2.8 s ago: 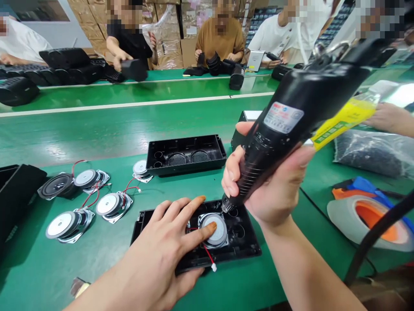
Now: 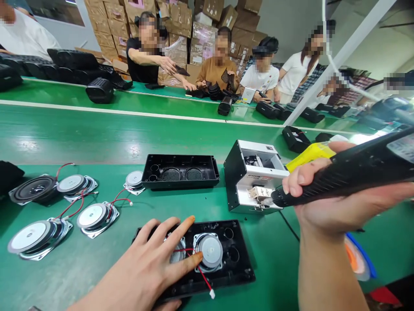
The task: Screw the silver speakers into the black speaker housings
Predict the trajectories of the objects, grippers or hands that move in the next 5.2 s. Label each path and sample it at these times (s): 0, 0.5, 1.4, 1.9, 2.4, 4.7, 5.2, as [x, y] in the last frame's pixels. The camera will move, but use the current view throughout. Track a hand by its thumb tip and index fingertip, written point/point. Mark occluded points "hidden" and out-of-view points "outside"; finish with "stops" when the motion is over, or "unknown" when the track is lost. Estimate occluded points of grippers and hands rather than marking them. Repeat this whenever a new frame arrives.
black electric screwdriver: [356, 168] [371, 166] [399, 161] [389, 184] hidden [353, 166] [317, 179]
black housing with two silver speakers: [193, 257] [192, 258] [192, 258] [192, 258] [197, 259] [204, 264] [204, 265]
left hand: [161, 284]/[204, 255] [224, 270]/[229, 231] [214, 195]/[222, 195] [189, 280]/[209, 239] [179, 304]/[202, 258] [193, 301]/[210, 256] [163, 303]/[186, 262]

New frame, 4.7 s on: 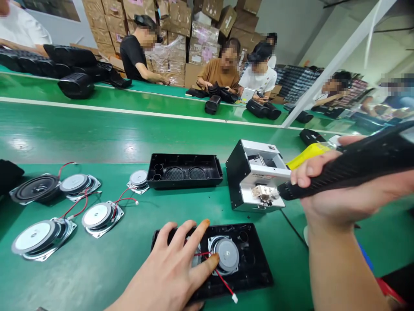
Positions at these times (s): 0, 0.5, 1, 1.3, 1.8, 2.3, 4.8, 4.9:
black electric screwdriver: [359, 164] [329, 176] [280, 195] [256, 175] [244, 176] [233, 178] [187, 210] [179, 207]
black housing with two silver speakers: [210, 261] [210, 262] [208, 263] [207, 261] [207, 259] [208, 259] [204, 264] [202, 266]
left hand: [201, 297]/[216, 253] [171, 300]/[194, 259] [175, 298]/[192, 268] [176, 287]/[191, 264] [177, 284]/[194, 262] [178, 286]/[195, 261] [161, 306]/[189, 262] [162, 307]/[188, 262]

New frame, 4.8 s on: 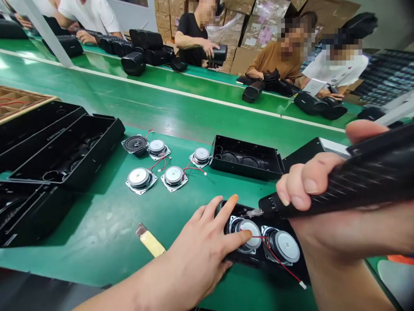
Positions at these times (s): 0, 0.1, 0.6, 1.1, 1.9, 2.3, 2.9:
black electric screwdriver: [359, 177] [337, 173] [303, 169] [300, 169] [296, 173] [308, 166] hidden
black housing with two silver speakers: [264, 242] [262, 243] [260, 240] [259, 240] [262, 238] [265, 239] [255, 239]
left hand: [222, 257]/[251, 235] [223, 258]/[250, 234] [227, 260]/[252, 234] [227, 262]/[253, 234] [228, 262]/[249, 232] [226, 261]/[253, 230] [202, 248]/[239, 228]

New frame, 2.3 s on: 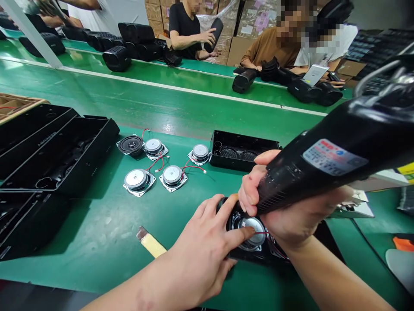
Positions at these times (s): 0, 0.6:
black housing with two silver speakers: [272, 237] [261, 236]
left hand: [231, 260]/[258, 227] [206, 247]/[243, 226]

